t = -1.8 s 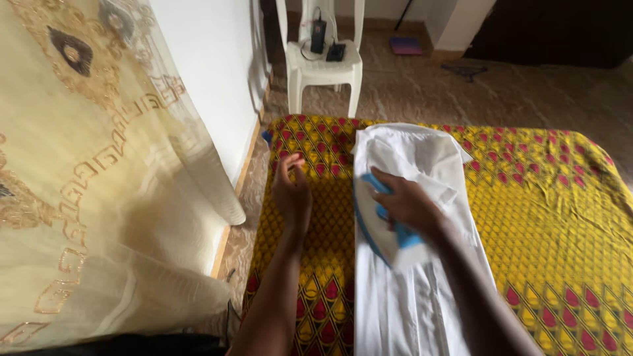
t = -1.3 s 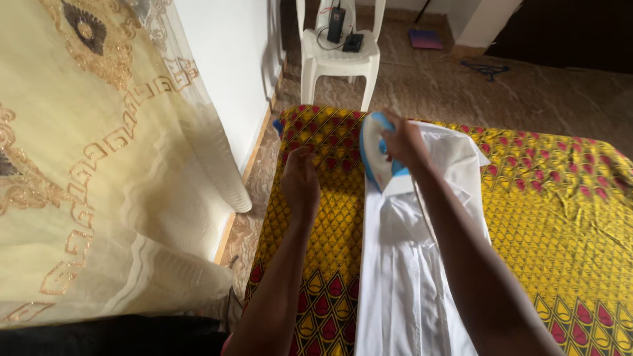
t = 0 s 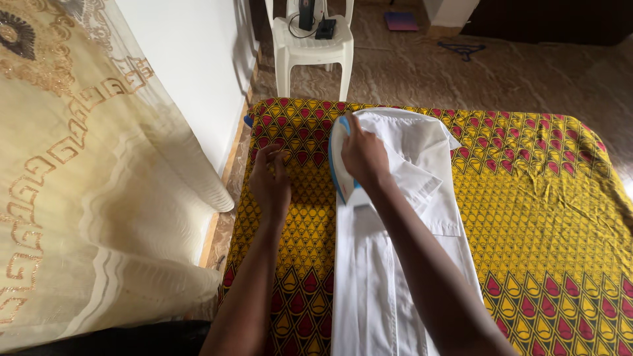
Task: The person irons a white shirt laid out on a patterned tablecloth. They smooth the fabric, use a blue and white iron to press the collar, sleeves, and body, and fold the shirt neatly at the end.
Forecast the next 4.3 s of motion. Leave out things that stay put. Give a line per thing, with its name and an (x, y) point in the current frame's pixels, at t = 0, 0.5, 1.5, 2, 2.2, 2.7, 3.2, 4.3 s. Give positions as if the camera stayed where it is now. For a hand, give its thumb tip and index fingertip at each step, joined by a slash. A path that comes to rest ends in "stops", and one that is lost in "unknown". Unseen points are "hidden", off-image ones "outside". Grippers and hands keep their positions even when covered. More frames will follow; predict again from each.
blue and white iron: (348, 163) (349, 145) (348, 236) (354, 268) (370, 311) (377, 297) (350, 249) (342, 201)
left hand: (278, 155)/(278, 148) (278, 156)/(280, 148) (276, 155)/(276, 147) (277, 152)/(277, 144) (276, 154)/(275, 146) (300, 197)/(291, 173) (288, 308)/(297, 307) (331, 338)/(314, 349)
right hand: (348, 138)/(352, 113) (349, 121)/(348, 99) (346, 213)/(342, 181) (348, 248)/(347, 208) (365, 292)/(359, 245) (369, 280)/(366, 231) (345, 227)/(342, 194) (336, 170)/(349, 139)

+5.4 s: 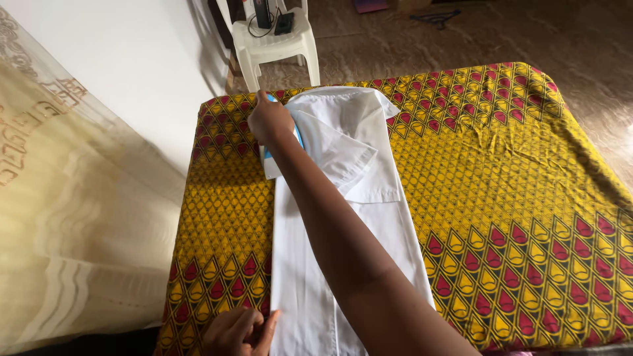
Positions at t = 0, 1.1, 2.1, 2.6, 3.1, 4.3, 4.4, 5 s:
blue and white iron: (280, 138) (284, 140) (429, 165) (492, 189) (486, 187) stops
white shirt: (344, 213) (344, 213) (344, 213) (344, 213) (344, 213) (343, 193) (344, 198) (344, 205)
left hand: (276, 311)/(255, 331) (279, 312)/(256, 331) (285, 322)/(259, 336) (251, 297)/(243, 301) (263, 155)/(266, 154) (295, 108)/(278, 103) (292, 112)/(277, 101) (286, 116)/(281, 106)
right hand: (261, 107)/(260, 96) (269, 111)/(267, 101) (425, 124)/(423, 103) (489, 152)/(504, 130) (379, 141)/(400, 122) (286, 185)/(286, 179) (284, 187)/(283, 180) (282, 202)/(279, 192)

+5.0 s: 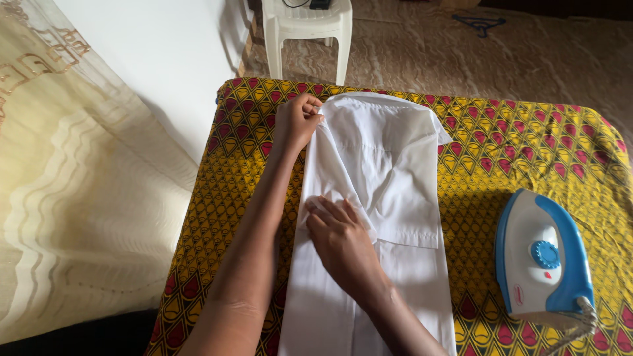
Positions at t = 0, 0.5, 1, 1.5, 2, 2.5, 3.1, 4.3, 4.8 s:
blue and white iron: (542, 257) (542, 257) (542, 257) (535, 258) (451, 205) (345, 172) (331, 150) (359, 276) (371, 180)
white shirt: (371, 237) (371, 240) (369, 238) (373, 252) stops
left hand: (323, 117)/(319, 105) (340, 130)/(332, 123) (325, 109)/(306, 116) (305, 184)/(287, 191) (308, 214)/(297, 225) (306, 218)/(301, 226) (305, 217)/(298, 227) (276, 183)/(274, 187) (373, 258)/(358, 234)
right hand: (311, 236)/(310, 222) (382, 212)/(381, 201) (533, 228)/(531, 210) (550, 249)/(581, 233) (456, 181)/(468, 156) (345, 143)/(352, 111) (321, 119)/(322, 91) (343, 249)/(328, 203) (359, 163)/(345, 129)

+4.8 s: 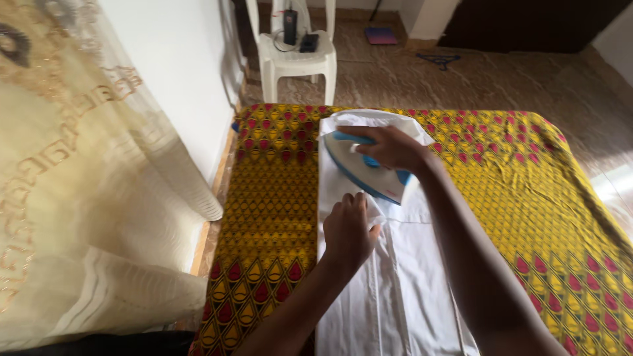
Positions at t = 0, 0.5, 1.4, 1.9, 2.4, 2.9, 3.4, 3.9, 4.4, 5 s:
blue and white iron: (368, 166) (355, 174) (367, 189) (333, 149) (334, 193) (402, 261) (530, 224) (525, 217) (417, 191) (415, 201)
left hand: (378, 226)/(364, 207) (373, 219)/(372, 216) (322, 204)/(309, 203) (320, 211)/(310, 206) (292, 197)/(284, 189) (317, 177)/(309, 172) (411, 218)/(422, 192) (435, 220)/(435, 201) (411, 223)/(386, 209) (370, 195)/(366, 200)
right hand: (358, 152)/(343, 129) (343, 157)/(329, 136) (357, 163)/(351, 137) (328, 123)/(326, 103) (325, 167)/(324, 147) (389, 233)/(369, 203) (532, 200)/(538, 163) (523, 195)/(531, 159) (416, 168)/(405, 145) (406, 181)/(398, 157)

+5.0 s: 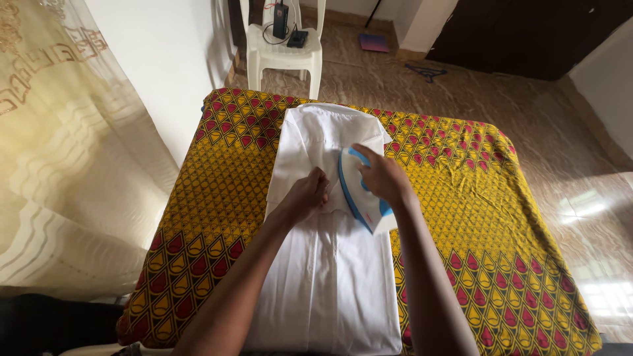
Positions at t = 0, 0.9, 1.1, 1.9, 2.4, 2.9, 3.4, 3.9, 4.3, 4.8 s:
blue and white iron: (366, 190) (490, 261) (490, 259) (501, 251) stops
white shirt: (328, 220) (328, 220) (328, 220) (328, 220) (330, 221) (322, 205) (321, 198) (332, 192) (336, 207) (333, 224)
left hand: (327, 180)/(323, 185) (341, 182)/(335, 183) (309, 169)/(304, 168) (267, 179)/(251, 172) (292, 120)/(290, 132) (290, 100)/(271, 83) (286, 95)/(275, 91) (275, 145)/(263, 132) (272, 268)/(261, 257) (274, 342)/(278, 324)
right hand: (359, 169)/(355, 146) (487, 234)/(496, 220) (499, 230)/(513, 229) (408, 211)/(426, 191) (375, 137)/(393, 140) (368, 117)/(374, 110) (357, 105)/(370, 96) (384, 152)/(394, 149) (403, 271)/(410, 289) (386, 350)/(388, 316)

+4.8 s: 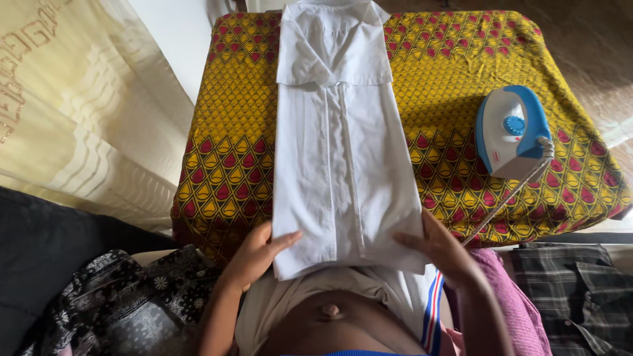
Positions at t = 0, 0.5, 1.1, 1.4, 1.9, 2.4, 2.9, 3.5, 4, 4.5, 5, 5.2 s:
blue and white iron: (512, 131) (512, 131) (512, 131) (512, 131) (512, 131) (512, 131) (512, 131) (512, 131) (512, 131) (504, 138) (432, 139) (352, 169)
white shirt: (339, 133) (341, 140) (339, 98) (341, 101) (339, 98) stops
left hand: (295, 232)/(298, 223) (265, 275)/(291, 235) (285, 144)/(279, 139) (288, 136)/(280, 136) (281, 150)/(265, 138) (278, 161)/(271, 153) (276, 167)/(275, 156) (347, 173)/(339, 143) (365, 158)/(360, 129) (310, 152)/(299, 123) (281, 172)/(271, 148) (272, 172)/(264, 150)
right hand: (398, 233)/(399, 210) (437, 266)/(414, 250) (403, 128)/(406, 129) (402, 133)/(405, 131) (405, 148)/(415, 134) (402, 166)/(413, 154) (400, 166)/(410, 153) (375, 172)/(384, 142) (545, 167)/(545, 166) (513, 131)/(529, 135) (439, 139)/(430, 110) (361, 169)/(341, 146)

